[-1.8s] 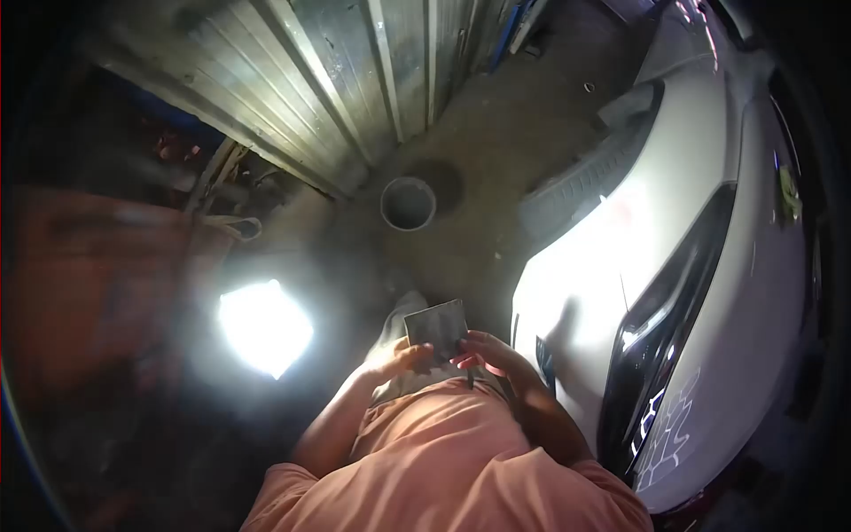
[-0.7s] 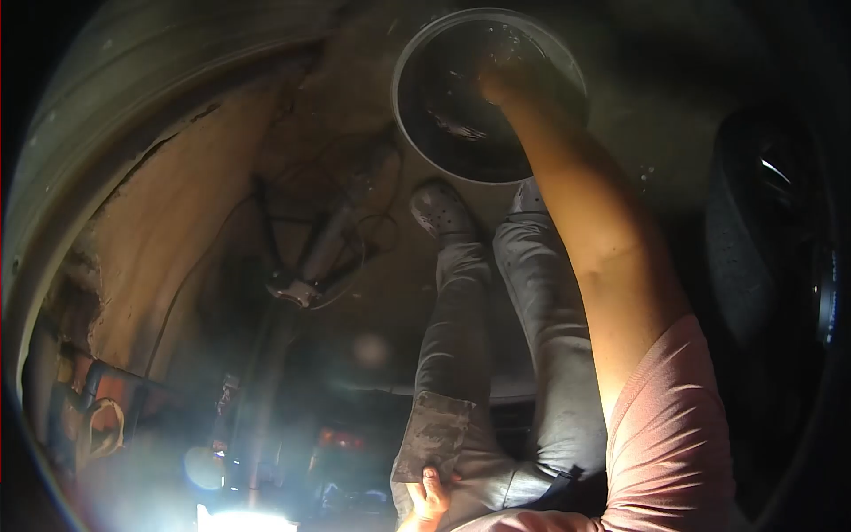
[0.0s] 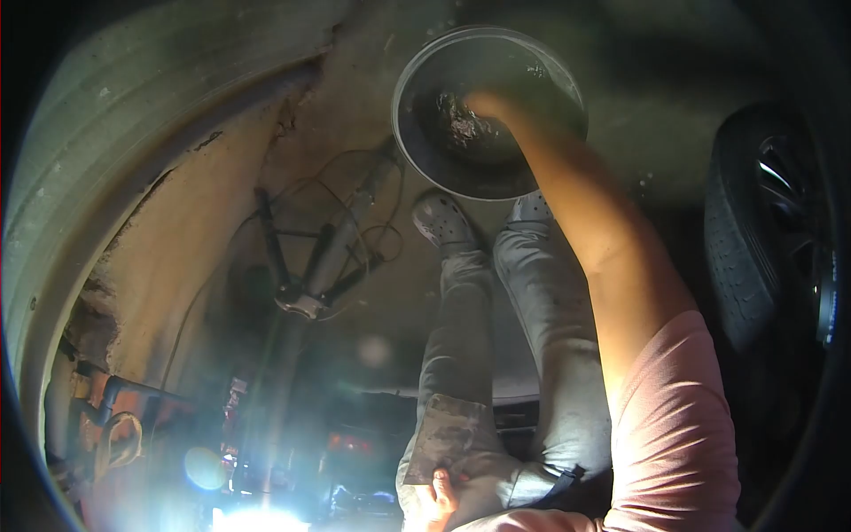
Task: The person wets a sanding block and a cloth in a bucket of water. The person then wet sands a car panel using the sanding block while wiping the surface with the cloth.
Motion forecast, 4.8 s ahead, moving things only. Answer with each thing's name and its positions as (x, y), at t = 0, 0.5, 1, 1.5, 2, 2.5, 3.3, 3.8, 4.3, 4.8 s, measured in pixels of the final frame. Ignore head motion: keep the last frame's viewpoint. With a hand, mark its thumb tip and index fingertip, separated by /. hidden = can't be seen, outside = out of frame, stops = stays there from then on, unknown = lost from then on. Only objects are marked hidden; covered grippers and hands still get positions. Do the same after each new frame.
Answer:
gray sandpaper sheet: (444, 439) (450, 432) (444, 423) (447, 526) outside outside outside outside outside outside
rectangular sanding block: hidden (493, 141) (549, 255) (605, 526) outside outside outside outside outside outside
left hand: (450, 470)/(437, 456) (453, 471)/(441, 460) (445, 448)/(447, 439) outside/(451, 517) outside outside outside outside outside outside
right hand: (456, 107)/(458, 101) (455, 98)/(452, 99) (567, 160)/(523, 197) outside/(616, 500) outside outside outside outside outside unknown

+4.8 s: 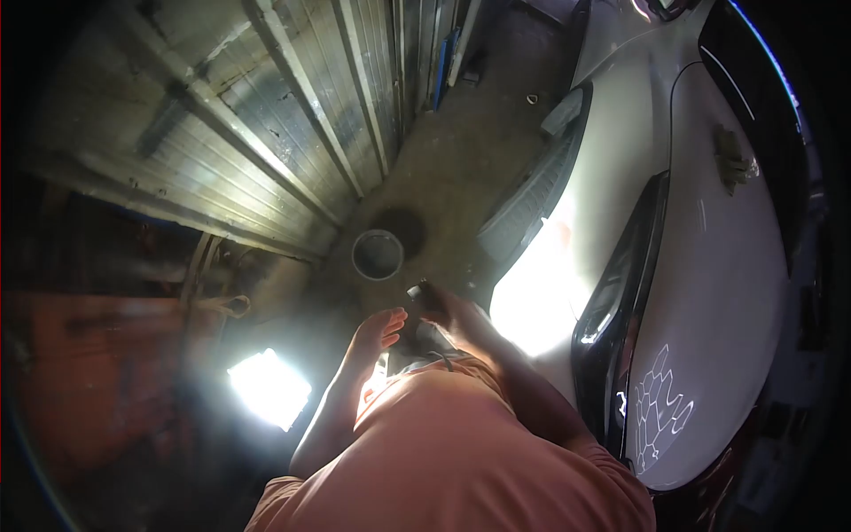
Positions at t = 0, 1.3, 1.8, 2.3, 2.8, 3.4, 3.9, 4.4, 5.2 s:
gray sandpaper sheet: (428, 301) (659, 254) (439, 227) (419, 172) (416, 183) (412, 184) (408, 184) (381, 189) (541, 247)
rectangular sanding block: (428, 301) (659, 254) (438, 223) (424, 167) (417, 181) (418, 179) (411, 181) (386, 185) (541, 247)
green cloth: (731, 158) (739, 203) (699, 189) (423, 222) (386, 251) (378, 256) (370, 246) (361, 235) (627, 241)
left hand: (385, 311)/(400, 311) (735, 194)/(757, 211) (694, 183)/(709, 200) (426, 222)/(425, 230) (386, 249)/(386, 264) (380, 264)/(372, 264) (384, 246)/(384, 261) (361, 236)/(360, 242) (631, 221)/(619, 245)
right hand: (424, 315)/(432, 286) (660, 259)/(657, 249) (423, 245)/(447, 243) (411, 175)/(417, 178) (420, 183)/(418, 184) (404, 187)/(413, 189) (411, 184)/(412, 185) (375, 192)/(380, 193) (548, 241)/(538, 259)

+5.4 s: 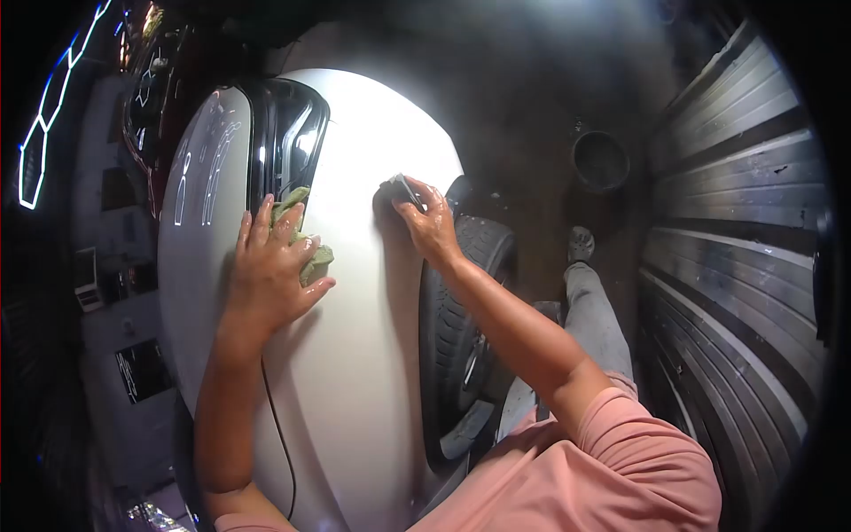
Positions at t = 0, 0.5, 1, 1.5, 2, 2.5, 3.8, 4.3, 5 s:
gray sandpaper sheet: (408, 193) (390, 175) (386, 211) (380, 171) (393, 200) (392, 192) (393, 203) (390, 175) (397, 181)
rectangular sanding block: (408, 193) (390, 175) (386, 211) (380, 171) (393, 200) (392, 192) (393, 203) (390, 175) (397, 181)
green cloth: (300, 239) (327, 226) (339, 226) stops
left hand: (318, 276)/(311, 241) (333, 250)/(330, 229) (340, 250)/(341, 227) (341, 248)/(344, 223) (340, 250)/(344, 221) (341, 253)/(345, 223) (339, 251)/(349, 217) stops
right hand: (395, 202)/(403, 180) (382, 183)/(389, 162) (386, 230)/(389, 204) (379, 186)/(383, 159) (388, 217)/(393, 190) (388, 209)/(391, 183) (393, 224)/(393, 192) (385, 189)/(386, 164) (393, 194)/(393, 171)

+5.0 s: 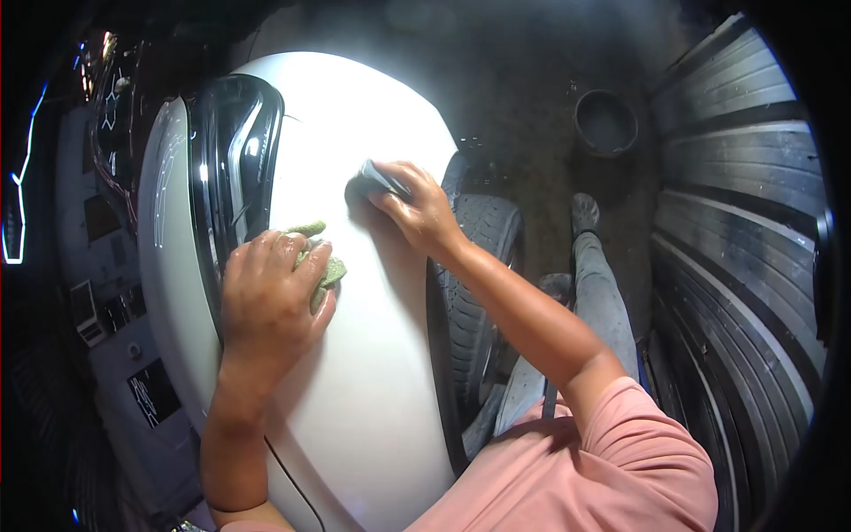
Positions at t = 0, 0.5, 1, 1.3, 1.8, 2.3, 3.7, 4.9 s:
gray sandpaper sheet: (380, 180) (371, 168) (391, 199) (384, 203) (365, 159) (367, 180) (469, 203) (375, 181)
rectangular sanding block: (380, 180) (371, 168) (391, 199) (384, 203) (365, 159) (367, 180) (469, 203) (375, 181)
left hand: (319, 288)/(322, 245) (317, 288)/(322, 246) (319, 288)/(323, 246) (319, 289)/(323, 246) (317, 290)/(325, 247) (320, 291)/(319, 266) (311, 293)/(324, 262) (315, 290)/(319, 257)
right hand: (377, 197)/(374, 167) (368, 190)/(367, 157) (388, 219)/(386, 185) (380, 225)/(380, 191) (359, 182)/(359, 148) (366, 205)/(367, 170) (458, 211)/(462, 193) (371, 195)/(377, 168)

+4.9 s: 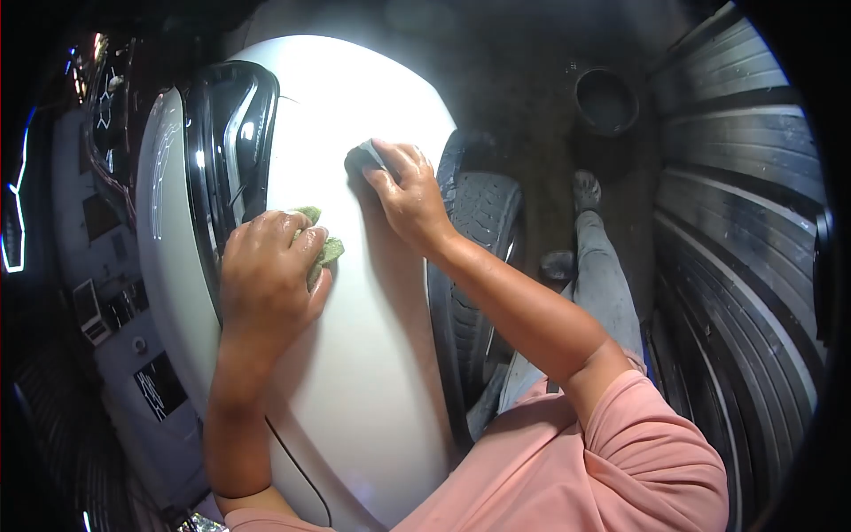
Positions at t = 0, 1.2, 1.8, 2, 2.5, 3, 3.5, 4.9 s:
gray sandpaper sheet: (372, 157) (387, 157) (390, 199) (387, 154) (388, 183) (424, 179) (387, 160) (388, 160)
rectangular sanding block: (372, 157) (387, 157) (390, 199) (387, 154) (388, 183) (424, 179) (387, 160) (388, 160)
green cloth: (318, 238) (284, 213) (298, 221) (298, 221) (299, 222) (303, 225) (302, 226) (296, 220)
left hand: (314, 266)/(316, 232) (293, 247)/(298, 224) (306, 244)/(299, 223) (305, 244)/(298, 226) (310, 244)/(301, 225) (310, 246)/(299, 223) (309, 247)/(300, 228) (293, 248)/(301, 224)
right hand: (369, 170)/(375, 145) (375, 166)/(382, 146) (378, 204)/(386, 181) (377, 162)/(385, 147) (374, 191)/(382, 172) (416, 178)/(417, 175) (373, 171)/(376, 158) (379, 170)/(385, 147)

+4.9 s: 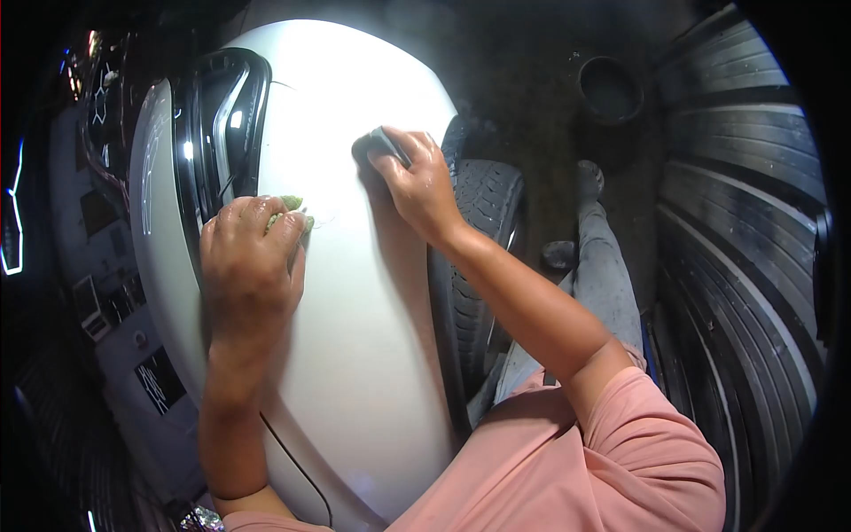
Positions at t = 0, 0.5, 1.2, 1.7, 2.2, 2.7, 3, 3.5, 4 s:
gray sandpaper sheet: (386, 146) (389, 157) (400, 102) (600, 128) (680, 89) (624, 86) (601, 95) (534, 125) (394, 204)
rectangular sanding block: (386, 146) (389, 157) (400, 102) (600, 128) (680, 89) (624, 86) (601, 95) (534, 125) (394, 204)
green cloth: (287, 211) (280, 209) (284, 209) (252, 312) (238, 399) (256, 401) (241, 404) (282, 388) hidden
left hand: (285, 241)/(293, 216) (290, 232)/(288, 216) (296, 235)/(288, 219) (283, 225)/(273, 206) (253, 383)/(221, 387) (259, 390)/(231, 395) (252, 393)/(224, 401) (258, 360)/(239, 385) (275, 351)/(251, 371)
right hand: (376, 157)/(383, 133) (377, 171)/(385, 148) (397, 99)/(404, 88) (593, 107)/(587, 110) (671, 83)/(675, 86) (623, 92)/(623, 82) (597, 94)/(597, 85) (592, 76)/(592, 69) (404, 188)/(386, 216)

